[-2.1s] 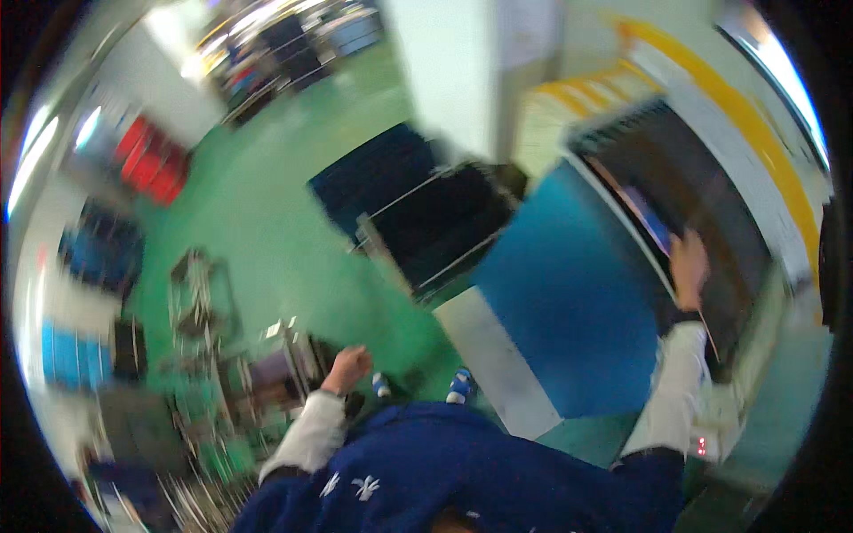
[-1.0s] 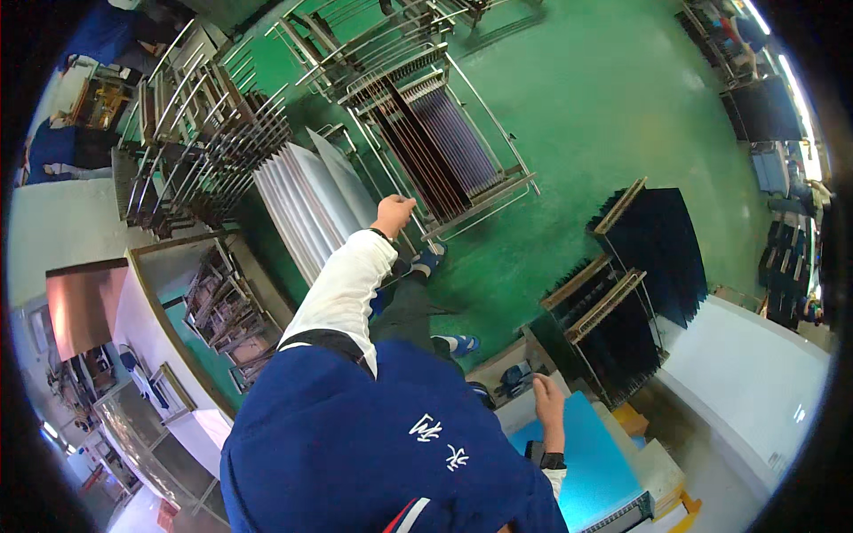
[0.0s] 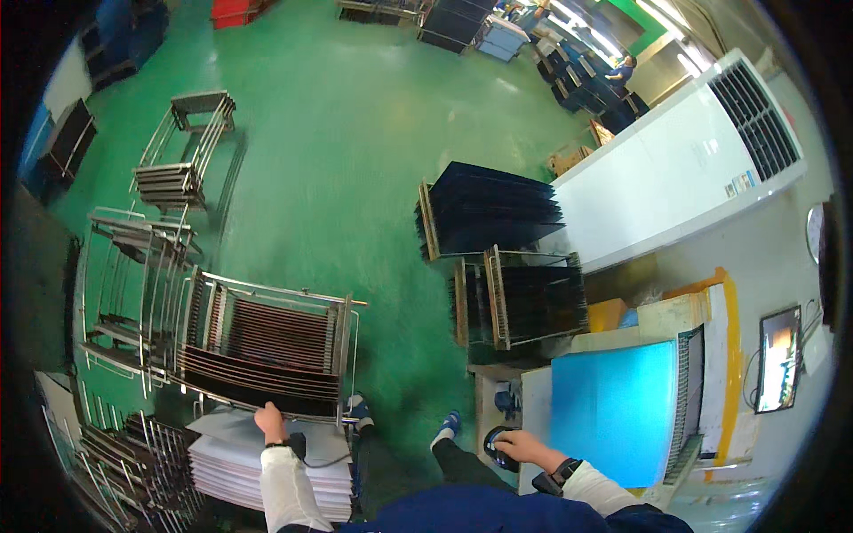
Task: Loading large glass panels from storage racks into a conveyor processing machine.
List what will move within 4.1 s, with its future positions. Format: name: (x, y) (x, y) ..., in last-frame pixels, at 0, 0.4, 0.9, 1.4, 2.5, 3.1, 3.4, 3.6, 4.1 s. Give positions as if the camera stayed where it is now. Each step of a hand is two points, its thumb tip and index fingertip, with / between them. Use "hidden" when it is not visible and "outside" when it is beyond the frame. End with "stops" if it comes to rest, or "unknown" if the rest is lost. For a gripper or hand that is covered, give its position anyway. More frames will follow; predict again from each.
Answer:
black glossy copper-edged panel: (260, 396) (249, 421) (472, 378) (659, 391) (666, 416) (669, 442) stops
black glossy copper-edged panel: hidden hidden hidden hidden (653, 372) (666, 382) (667, 381) (669, 380) (670, 375)
left hand: (273, 406)/(271, 409) (240, 435)/(245, 440) (448, 420)/(444, 429) (654, 406)/(643, 409) (648, 392)/(645, 395) (653, 370)/(653, 371) (655, 361)/(656, 364) (658, 359)/(658, 362) (660, 353)/(661, 357)
right hand: (495, 446)/(496, 443) (479, 438)/(477, 433) (537, 415)/(527, 405) (638, 462)/(636, 454) (643, 473)/(639, 470) (640, 490)/(637, 490) (641, 486)/(639, 484) (644, 485)/(642, 483) (648, 483)/(646, 480)

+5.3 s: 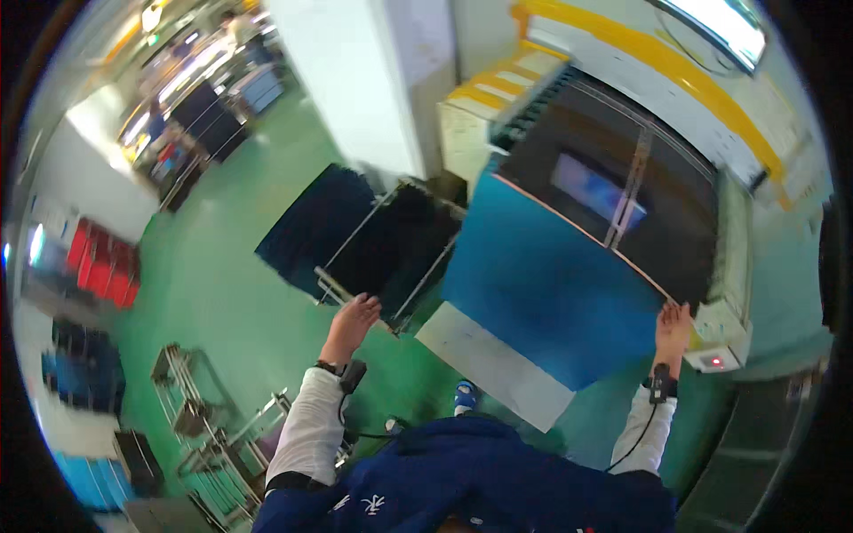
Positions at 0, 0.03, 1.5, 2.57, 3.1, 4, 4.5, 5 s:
black glossy copper-edged panel: (669, 220) (670, 216) hidden hidden hidden (684, 165) stops
black glossy copper-edged panel: hidden hidden hidden (290, 478) (261, 497) (452, 295) (581, 285) (572, 259)
left hand: (362, 296)/(373, 292) (348, 314)/(359, 309) (288, 474)/(300, 474) (299, 470)/(304, 470) (264, 506)/(273, 508) (393, 343)/(396, 346) (495, 305)/(503, 305) (470, 296)/(484, 296)
right hand: (688, 307)/(678, 306) (687, 306)/(676, 303) (427, 402)/(435, 404) (412, 427)/(422, 427) (396, 408)/(404, 407) (541, 386)/(534, 380) (603, 392)/(601, 381) (598, 363)/(593, 356)

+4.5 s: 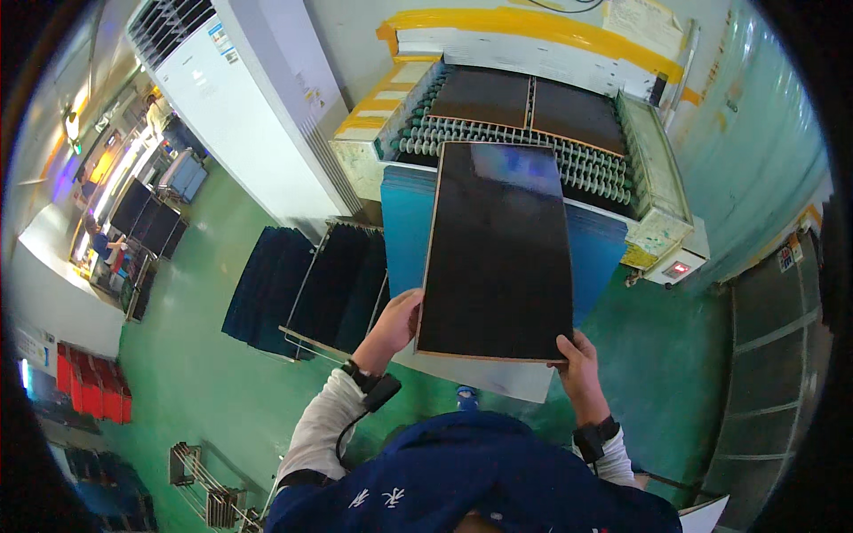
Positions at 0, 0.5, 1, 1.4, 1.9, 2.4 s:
black glossy copper-edged panel: (496, 249) (480, 230) (546, 226) (581, 217) (582, 203) (576, 190)
black glossy copper-edged panel: hidden hidden (444, 214) (462, 207) (461, 184) (460, 176)
left hand: (424, 295)/(433, 294) (400, 296)/(414, 293) (383, 271)/(398, 268) (375, 259)/(389, 257) (375, 228)/(388, 226) (380, 213)/(394, 212)
right hand: (562, 337)/(556, 329) (545, 313)/(539, 309) (609, 307)/(604, 300) (625, 306)/(618, 306) (617, 289)/(612, 287) (614, 271)/(609, 268)

